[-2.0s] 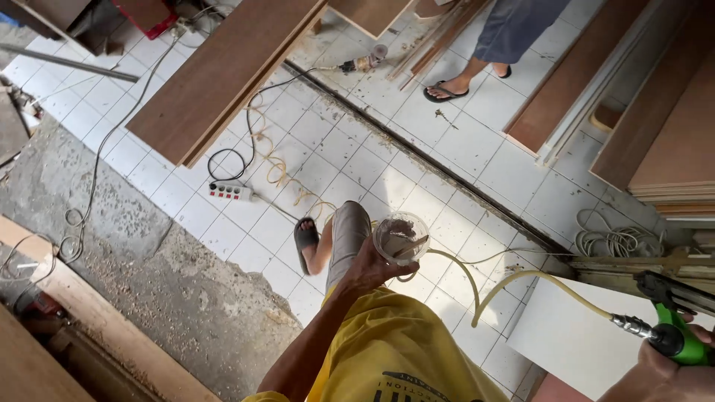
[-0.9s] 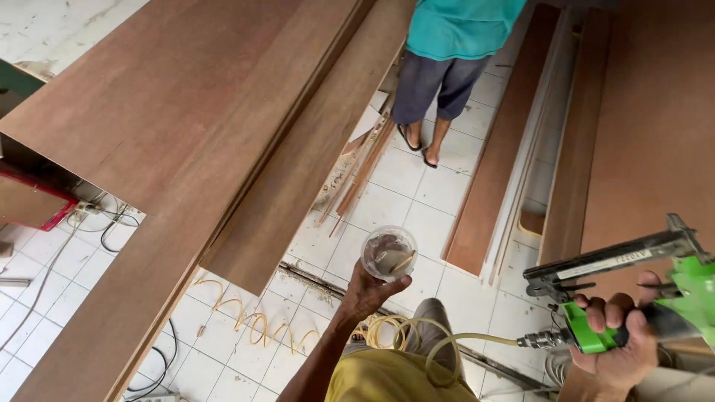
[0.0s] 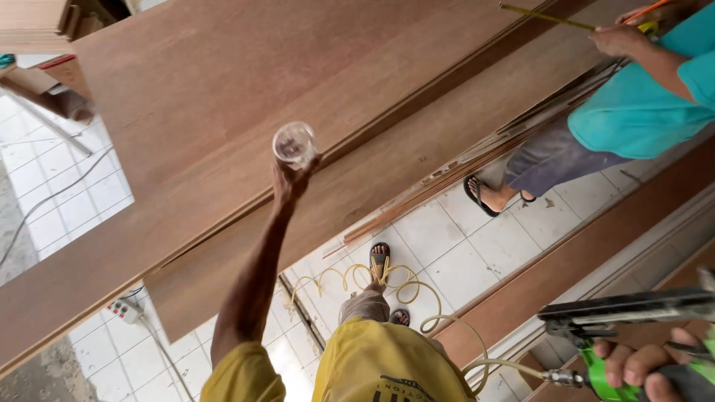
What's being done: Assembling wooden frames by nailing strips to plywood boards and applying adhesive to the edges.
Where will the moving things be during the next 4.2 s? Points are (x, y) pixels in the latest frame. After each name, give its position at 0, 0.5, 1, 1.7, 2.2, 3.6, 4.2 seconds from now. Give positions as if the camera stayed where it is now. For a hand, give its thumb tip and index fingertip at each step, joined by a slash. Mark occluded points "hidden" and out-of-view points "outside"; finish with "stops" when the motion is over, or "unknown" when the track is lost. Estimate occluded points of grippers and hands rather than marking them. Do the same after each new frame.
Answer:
clear plastic glue cup: (295, 145) (289, 67) stops
green pneumatic nail gun: (654, 346) (632, 190) (593, 138) (526, 52) (515, 71) (640, 112) outside
yellow coiled air hose: (391, 281) (420, 187) (422, 161) (413, 164) (412, 162) (467, 150) (526, 169)
left hand: (319, 156)/(295, 141) (307, 80)/(279, 70) (330, 107)/(365, 120) (482, 159)/(486, 171) (475, 165)/(476, 183) (560, 178)/(536, 193) (675, 175)/(645, 184)
right hand: (653, 378)/(666, 341) (592, 199)/(612, 183) (545, 146)/(560, 130) (501, 76)/(500, 97) (489, 94)/(489, 110) (607, 129)/(610, 113) outside

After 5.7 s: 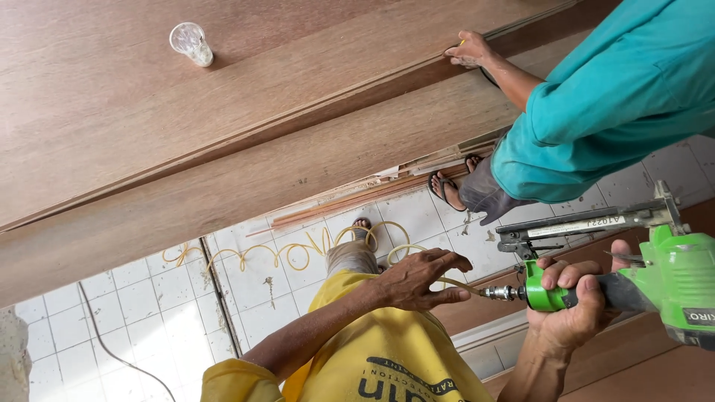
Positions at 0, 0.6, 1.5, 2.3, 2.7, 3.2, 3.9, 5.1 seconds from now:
green pneumatic nail gun: (642, 274) (610, 197) (577, 155) (554, 137) (554, 138) (553, 146) (551, 131) (344, 131)
long plywood plank: (296, 80) (296, 80) (350, 40) (348, 42) (356, 46) (359, 44) (354, 51) (353, 54)
yellow coiled air hose: (352, 240) (348, 209) (407, 179) (412, 166) (416, 164) (417, 169) (413, 166) (431, 148)
left hand: (466, 295)/(469, 269) (421, 207)/(419, 195) (337, 53)/(318, 30) (332, 37)/(309, 31) (327, 40)/(308, 44) (327, 43)/(310, 37) (327, 49)/(310, 42) (340, 47)/(331, 37)
right hand: (586, 281)/(618, 245) (558, 211)/(580, 174) (523, 151)/(542, 126) (502, 129)/(523, 109) (503, 126)/(524, 105) (504, 135)/(526, 114) (501, 123)/(522, 103) (364, 86)/(369, 96)

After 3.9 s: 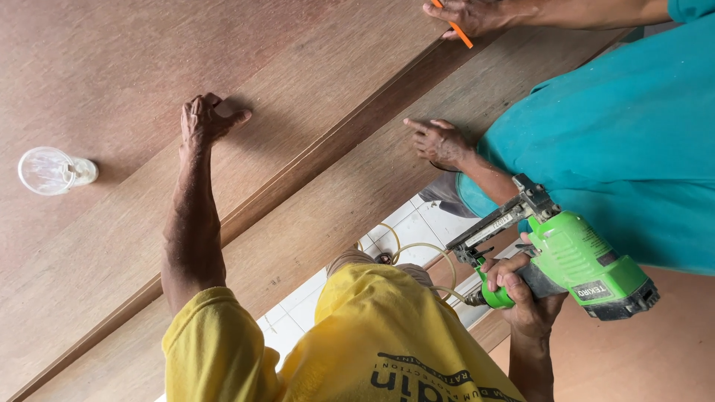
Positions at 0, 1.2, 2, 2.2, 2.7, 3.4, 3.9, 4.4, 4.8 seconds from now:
green pneumatic nail gun: (556, 255) (306, 212) stops
yellow coiled air hose: (399, 251) (409, 216) stops
left hand: (249, 113)/(221, 101) (264, 102)/(245, 85) (286, 92)/(267, 78) (287, 92)/(264, 78) (287, 92)/(265, 82) (284, 89)/(263, 77) (280, 86)/(262, 75) stops
right hand: (509, 276)/(525, 240) (319, 183)/(324, 173) (324, 148)/(327, 129) (322, 144)/(327, 123) (318, 149)/(330, 123) (316, 143)/(338, 125) (320, 133)/(335, 116) (323, 135)/(325, 119) (314, 137)/(324, 115)

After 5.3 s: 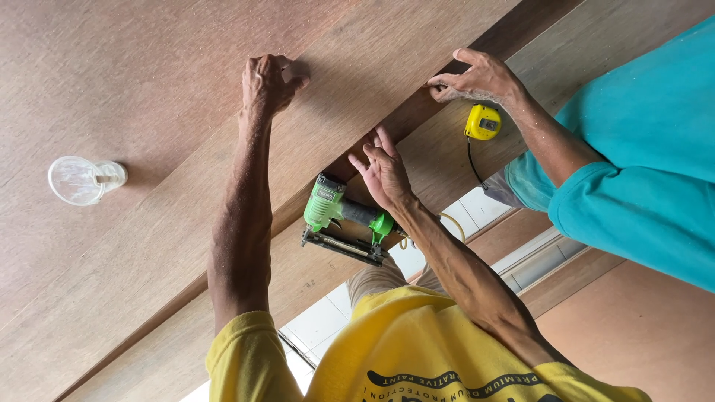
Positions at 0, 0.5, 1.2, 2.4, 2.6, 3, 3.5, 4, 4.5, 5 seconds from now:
long plywood plank: (326, 103) (324, 101) (326, 99) (325, 99) (323, 100) (320, 99) (327, 99) (349, 83) (352, 85) (354, 87)
left hand: (306, 81)/(290, 63) (305, 76)/(286, 59) (308, 80)/(288, 63) (307, 77)/(287, 59) (309, 77)/(283, 64) (310, 75)/(283, 63) (306, 76)/(281, 64) (338, 51)/(323, 29) (351, 43)/(335, 17) (349, 46)/(329, 27)
right hand: (365, 147)/(379, 124) (357, 147)/(368, 115) (364, 149)/(374, 121) (351, 150)/(365, 127) (342, 157)/(346, 137) (345, 153)/(348, 135) (349, 144)/(354, 148) (365, 111)/(386, 105) (369, 104)/(391, 98) (370, 125)/(384, 126)

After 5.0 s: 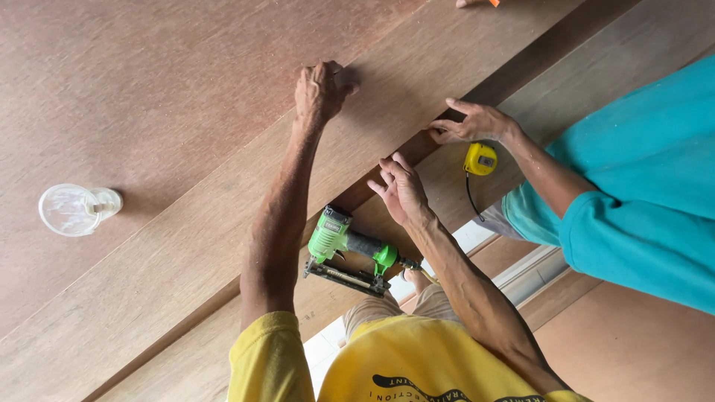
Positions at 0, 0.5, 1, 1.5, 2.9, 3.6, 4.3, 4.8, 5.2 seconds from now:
green pneumatic nail gun: (346, 249) (346, 249) (346, 249) (341, 248) (380, 248) (389, 238) (386, 231) (390, 236) (390, 241)
long plywood plank: (357, 123) (323, 112) (285, 158) (285, 158) (285, 158) (285, 158) (314, 142) (318, 175) (324, 193)
yellow coiled air hose: (427, 276) (427, 276) (427, 276) (471, 313) (440, 359) (438, 345) (444, 316) (446, 342) (451, 367)
left hand: (356, 86)/(337, 68) (317, 82)/(295, 54) (312, 159)/(295, 131) (286, 267)/(274, 256) (299, 279)/(294, 272) (292, 189)/(271, 175) (291, 148)/(252, 122) (268, 202)/(249, 186) (319, 271)/(315, 266)
right hand: (381, 164)/(392, 165) (390, 179)/(399, 161) (376, 241)/(380, 219) (358, 261)/(362, 228) (385, 261)/(393, 248) (400, 248)/(407, 240) (403, 236)/(408, 229) (397, 250)/(407, 238) (395, 251)/(408, 242)

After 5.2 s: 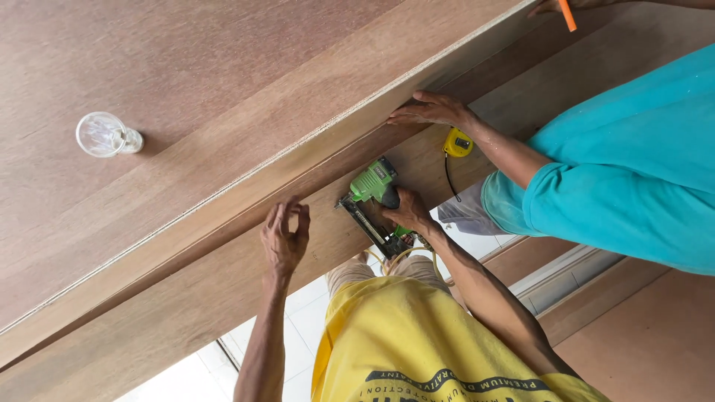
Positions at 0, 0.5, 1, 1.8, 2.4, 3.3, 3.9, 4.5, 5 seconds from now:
left hand: (305, 207)/(303, 200) (290, 241)/(290, 241) (289, 243)/(289, 243) (299, 234)/(292, 229) (328, 196)/(292, 163) (306, 235)/(308, 242) (305, 252)/(303, 254) (321, 254)/(311, 254) (323, 258)/(312, 256)

